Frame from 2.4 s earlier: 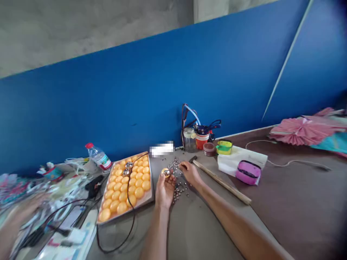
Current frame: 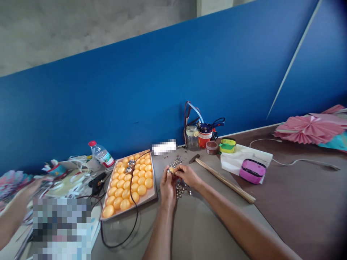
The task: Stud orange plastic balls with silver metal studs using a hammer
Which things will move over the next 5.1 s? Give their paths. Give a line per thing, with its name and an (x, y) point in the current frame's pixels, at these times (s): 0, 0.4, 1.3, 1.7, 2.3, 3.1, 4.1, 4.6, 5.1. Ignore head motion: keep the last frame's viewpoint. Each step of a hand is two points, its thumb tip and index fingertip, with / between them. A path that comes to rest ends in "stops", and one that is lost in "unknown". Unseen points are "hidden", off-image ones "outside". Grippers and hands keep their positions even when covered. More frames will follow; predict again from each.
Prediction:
silver metal stud: hidden hidden hidden hidden (181, 164) (180, 163) (174, 170) (174, 170) hidden
right hand: (175, 173)/(175, 173) (176, 168)/(178, 170) (185, 172)/(182, 171) (186, 168)/(183, 169) (182, 166)/(181, 167) (181, 164)/(179, 164) (176, 172)/(176, 173) (176, 172)/(177, 173) (179, 165)/(180, 168)

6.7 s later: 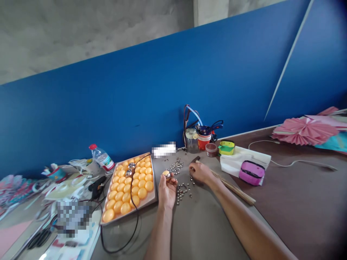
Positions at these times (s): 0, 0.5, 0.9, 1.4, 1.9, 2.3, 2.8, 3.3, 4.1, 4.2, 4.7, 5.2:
orange plastic ball with silver studs: (166, 175) (166, 174) (164, 174) (166, 174) (166, 174) (166, 174) (167, 173) (170, 173) (171, 172) (171, 172) (172, 174) (175, 174)
silver metal stud: hidden hidden hidden hidden hidden hidden (190, 167) (181, 168) (174, 172) (174, 172) (175, 173) hidden
left hand: (164, 174)/(168, 173) (162, 174)/(167, 173) (160, 174)/(166, 174) (162, 173)/(168, 174) (163, 174)/(167, 172) (162, 174)/(167, 172) (164, 174)/(168, 171) (168, 174)/(166, 168) (172, 175)/(170, 170) stops
right hand: (192, 169)/(190, 170) (192, 172)/(190, 172) (199, 174)/(196, 172) (196, 175)/(193, 175) (195, 174)/(191, 173) (196, 173)/(191, 173) (192, 170)/(189, 170) (181, 169)/(182, 169) (175, 175)/(177, 175) (175, 175)/(176, 175) (175, 176)/(177, 176) (179, 170)/(180, 172)

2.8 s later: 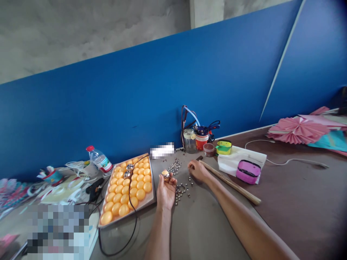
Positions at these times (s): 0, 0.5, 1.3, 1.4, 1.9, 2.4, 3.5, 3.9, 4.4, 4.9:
orange plastic ball with silver studs: (165, 174) (169, 174) (169, 173) (169, 173) (170, 175) (174, 174) (168, 174) (169, 174) stops
silver metal stud: (189, 167) (180, 169) (173, 172) (173, 172) (173, 173) hidden hidden hidden hidden hidden
left hand: (163, 174)/(166, 172) (166, 175)/(165, 169) (171, 175)/(169, 170) (171, 176)/(169, 170) (172, 176)/(170, 171) (173, 176)/(172, 172) (164, 174)/(166, 170) (165, 174)/(167, 169) (166, 174)/(167, 169) (169, 175)/(167, 170)
right hand: (191, 170)/(188, 171) (179, 169)/(181, 170) (174, 175)/(175, 175) (174, 175)/(175, 175) (174, 176)/(176, 177) (177, 170)/(179, 172) (184, 171)/(179, 169) (184, 174)/(180, 175) (182, 170)/(180, 170) (176, 172)/(176, 171)

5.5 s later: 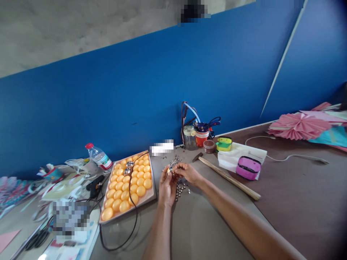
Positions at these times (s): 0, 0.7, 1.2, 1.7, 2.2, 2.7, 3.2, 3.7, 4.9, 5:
silver metal stud: hidden hidden hidden hidden hidden (179, 166) (172, 171) (172, 170) hidden hidden
right hand: (174, 171)/(174, 171) (174, 171)/(177, 171) (183, 170)/(178, 164) (181, 172)/(177, 172) (183, 171)/(181, 171) (181, 168)/(179, 170) (175, 171)/(175, 171) (173, 172)/(174, 174) (203, 160)/(203, 157) (203, 160)/(203, 159)

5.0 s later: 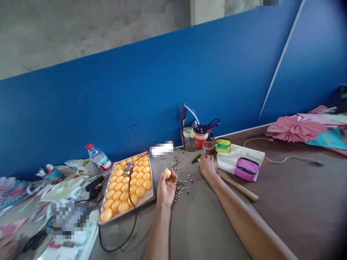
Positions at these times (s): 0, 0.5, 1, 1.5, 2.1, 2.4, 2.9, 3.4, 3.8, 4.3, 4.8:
orange plastic ball with silver studs: (168, 173) (165, 176) (167, 176) (166, 176) (163, 176) (164, 177) (167, 178) (169, 180) (168, 180) (169, 182) (165, 177)
wooden-handled hammer: (224, 177) (219, 178) (214, 177) (213, 178) (203, 179) (204, 183) (200, 186) (201, 186) (200, 186) (202, 190) (220, 178)
left hand: (164, 172)/(168, 170) (158, 173)/(167, 173) (165, 173)/(166, 170) (169, 175)/(166, 169) (161, 173)/(167, 174) (161, 173)/(168, 178) (162, 173)/(170, 179) (161, 174)/(172, 178) (162, 175)/(172, 177) (162, 175)/(172, 176) (159, 174)/(164, 171)
right hand: (202, 161)/(202, 160) (196, 165)/(192, 163) (194, 168)/(190, 164) (191, 166)/(188, 166) (176, 165)/(175, 169) (174, 169)/(175, 175) (178, 171)/(178, 178) (178, 170)/(177, 176) (177, 170)/(176, 176) (177, 174)/(176, 180) (195, 164)/(194, 163)

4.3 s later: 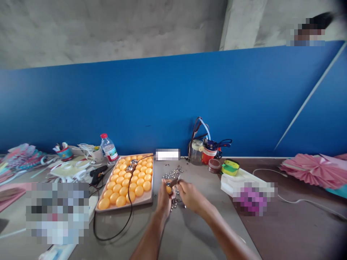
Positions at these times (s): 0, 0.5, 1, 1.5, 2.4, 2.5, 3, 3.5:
orange plastic ball with silver studs: (169, 188) (166, 183) (167, 182) (169, 183) (170, 180) stops
wooden-handled hammer: (202, 207) (221, 199) (224, 202) stops
silver metal stud: hidden hidden hidden hidden (183, 180) (182, 179) (174, 176) (174, 178)
left hand: (164, 180)/(173, 183) (162, 178)/(167, 177) (164, 178)/(168, 177) (167, 178)/(169, 177) (168, 180)/(169, 173) (168, 180)/(168, 173) (170, 181)/(167, 174) (173, 182)/(170, 175)
right hand: (179, 183)/(177, 188) (198, 178)/(197, 177) (199, 179)/(197, 176) (191, 188)/(187, 189) (185, 178)/(185, 182) (184, 176)/(184, 180) (176, 177)/(176, 176) (175, 180)/(176, 181)

